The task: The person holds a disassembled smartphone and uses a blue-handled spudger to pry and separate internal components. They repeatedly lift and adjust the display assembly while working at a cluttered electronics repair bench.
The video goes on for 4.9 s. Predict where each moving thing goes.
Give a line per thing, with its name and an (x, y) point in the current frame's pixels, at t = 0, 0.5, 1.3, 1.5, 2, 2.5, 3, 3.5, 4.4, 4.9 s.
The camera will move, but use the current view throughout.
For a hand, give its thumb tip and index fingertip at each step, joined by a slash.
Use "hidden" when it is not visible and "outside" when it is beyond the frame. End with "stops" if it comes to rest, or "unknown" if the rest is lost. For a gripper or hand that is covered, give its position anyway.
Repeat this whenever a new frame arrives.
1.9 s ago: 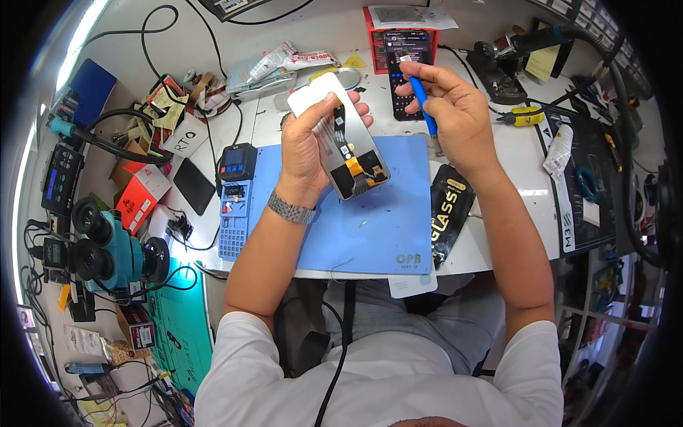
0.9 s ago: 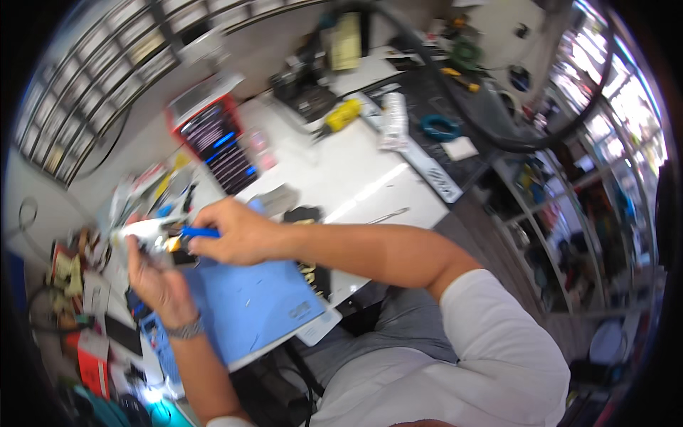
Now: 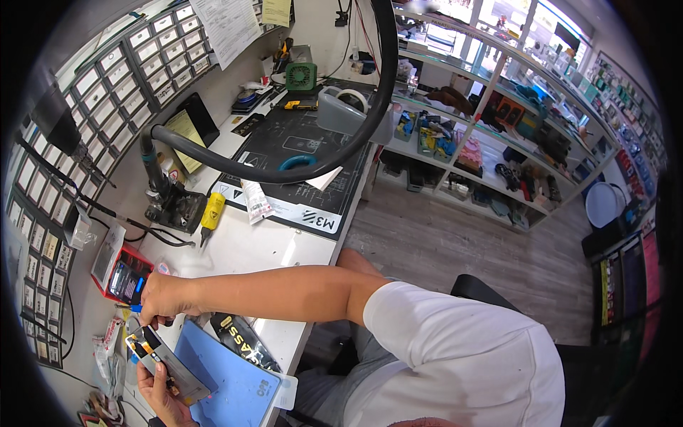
smartphone display assembly: (169, 366) (169, 369) (170, 369) (170, 370) (157, 361) (159, 364) (159, 364) (156, 365) stops
blue-handled spudger: (139, 294) (153, 316) (158, 315) (158, 318) (138, 283) (152, 306) (152, 307) (148, 308) (155, 316) (158, 322)
left hand: (159, 363)/(155, 356) (160, 366)/(154, 354) (161, 366)/(156, 354) (160, 369)/(155, 354) (148, 354)/(138, 345) (155, 356)/(140, 346) (158, 357)/(140, 345) (150, 356)/(137, 348) stops
right hand: (145, 325)/(150, 321) (143, 325)/(148, 325) (147, 325)/(151, 326) (148, 328)/(153, 328) (127, 296)/(128, 296) (144, 325)/(137, 320) (144, 324)/(141, 322) (144, 330)/(137, 327) (151, 338)/(147, 335) (160, 346)/(156, 345)

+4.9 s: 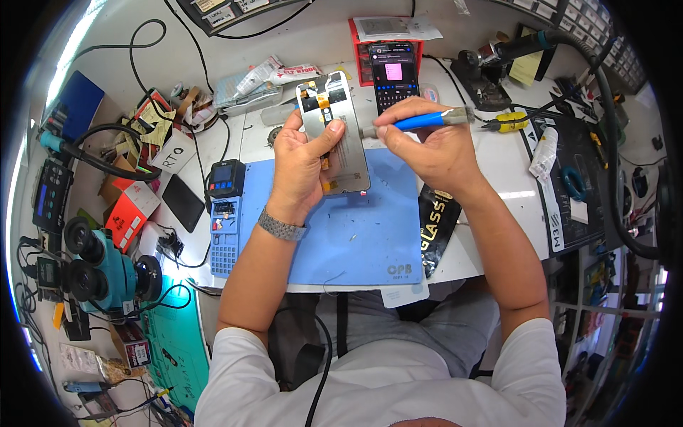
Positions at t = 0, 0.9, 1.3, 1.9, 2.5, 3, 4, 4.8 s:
smartphone display assembly: (334, 133) (315, 124) stops
blue-handled spudger: (417, 123) (409, 142) (405, 138) (418, 100) (414, 100) (419, 102) (420, 107) (422, 109)
left hand: (341, 124)/(332, 105) (316, 113)/(306, 99) (321, 113)/(312, 100) (315, 112)/(304, 104) stops
right hand: (385, 136)/(381, 131) (382, 163)/(371, 156) (374, 152)/(369, 147) (428, 106)/(405, 74) (421, 102)/(402, 77) (427, 107)/(409, 77) (428, 112)/(419, 91) (429, 115)/(420, 95)

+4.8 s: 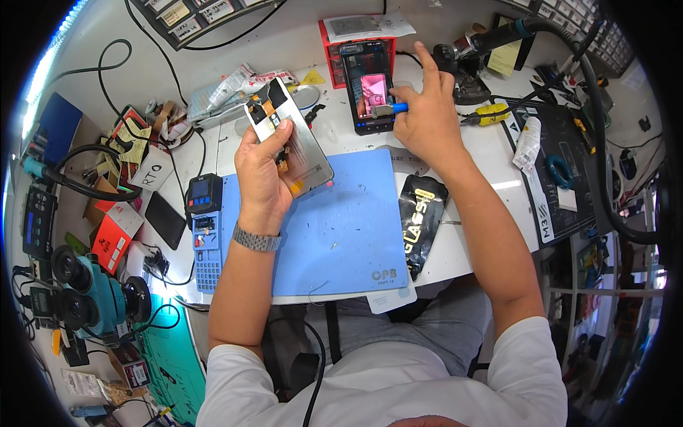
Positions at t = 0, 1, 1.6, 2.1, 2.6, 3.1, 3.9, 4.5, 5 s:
smartphone display assembly: (289, 136) (287, 131) (285, 124) (286, 125) (277, 123) stops
blue-handled spudger: (398, 108) (423, 87) (378, 125) (380, 129) (408, 98) (399, 133) (401, 134) (406, 129) (398, 132)
left hand: (284, 122)/(281, 113) (287, 124)/(272, 112) (304, 132)/(274, 100) (316, 137)/(282, 100) (295, 129)/(269, 99) (295, 129)/(272, 101) stops
right hand: (405, 114)/(396, 94) (409, 64)/(393, 80) (335, 144)/(341, 140) (336, 142)/(346, 140) (412, 105)/(394, 91) (409, 134)/(396, 128) (410, 139)/(390, 122) (412, 133)/(395, 118) (396, 128)/(381, 116)

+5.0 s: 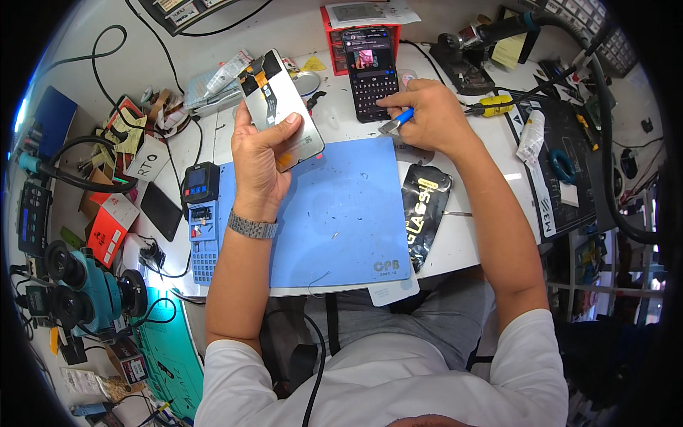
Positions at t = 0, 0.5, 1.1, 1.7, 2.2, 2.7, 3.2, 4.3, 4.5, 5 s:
blue-handled spudger: (401, 120) (409, 110) (406, 111) (392, 125) (403, 118) (408, 112) (406, 113) (401, 112) (408, 109) (385, 125)
right hand: (399, 116)/(384, 104) (407, 107)/(395, 94) (401, 106)/(391, 94) (389, 121)/(376, 107) (402, 118)/(397, 107) (409, 111)/(402, 102) (407, 110)/(401, 100) (401, 107)/(390, 94) (403, 106)/(393, 94) (382, 117)/(371, 105)

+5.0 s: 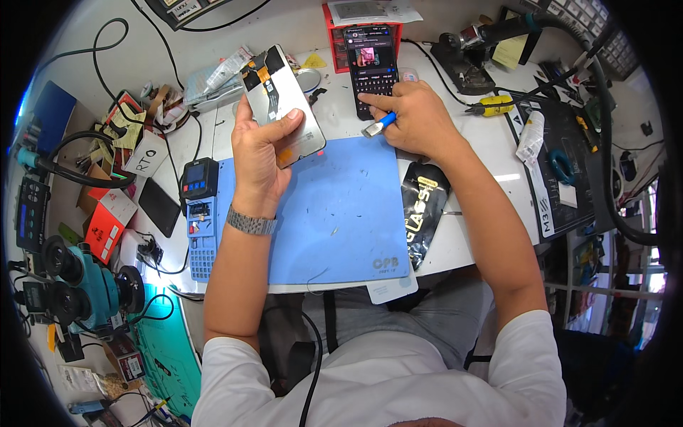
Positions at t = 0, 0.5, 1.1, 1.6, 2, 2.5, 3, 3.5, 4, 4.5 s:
smartphone display assembly: (284, 106) (283, 104) (284, 107) (285, 104) (283, 106) (285, 105) (288, 106) (292, 108) (333, 122) (331, 123)
blue-handled spudger: (385, 122) (401, 116) (400, 117) (393, 122) (408, 105) (399, 111) (402, 105) (423, 83) (442, 74) (436, 82)
left hand: (297, 111)/(276, 81) (296, 110)/(275, 81) (298, 111)/(277, 81) (299, 111)/(278, 81) (297, 112)/(277, 82) (298, 110)/(278, 81) (302, 113)/(280, 82) (310, 117)/(285, 84) (352, 151)/(321, 86) (350, 152)/(321, 85)
right hand: (383, 113)/(371, 101) (401, 116)/(393, 105) (394, 110)/(385, 99) (392, 119)/(381, 106) (405, 102)/(401, 93) (394, 105)/(385, 91) (399, 102)/(388, 84) (403, 69)/(398, 65) (395, 65)/(395, 57) (386, 77)/(385, 68)

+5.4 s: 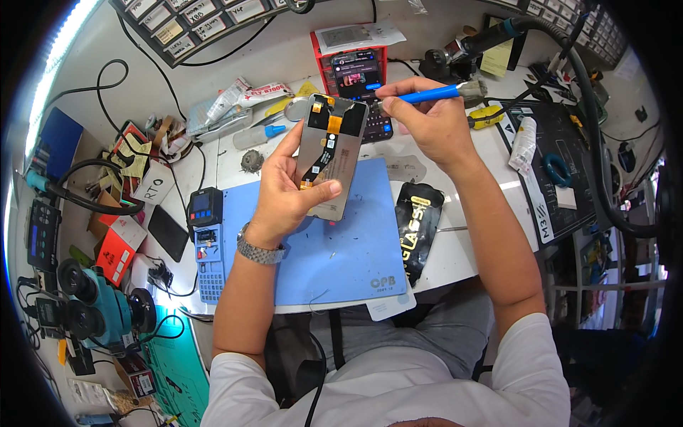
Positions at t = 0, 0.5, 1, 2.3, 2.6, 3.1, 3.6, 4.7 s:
smartphone display assembly: (331, 157) (331, 158) (338, 160) (320, 156) (316, 155) (320, 155) (292, 141) (289, 144)
blue-handled spudger: (427, 95) (414, 101) (405, 106) (418, 99) (411, 114) (407, 111) (374, 147) (374, 150)
left hand: (343, 187)/(316, 119) (333, 192)/(318, 121) (340, 194)/(324, 126) (335, 184)/(316, 118) (333, 182)/(313, 118) (332, 174)/(312, 117) (313, 157)/(294, 117) (308, 152)/(290, 120)
right hand: (383, 104)/(380, 98) (379, 126)/(383, 126) (377, 129)/(388, 128) (369, 100)/(363, 91) (360, 111)/(356, 101) (354, 116)/(351, 114) (329, 162)/(329, 162) (327, 163)/(330, 165)

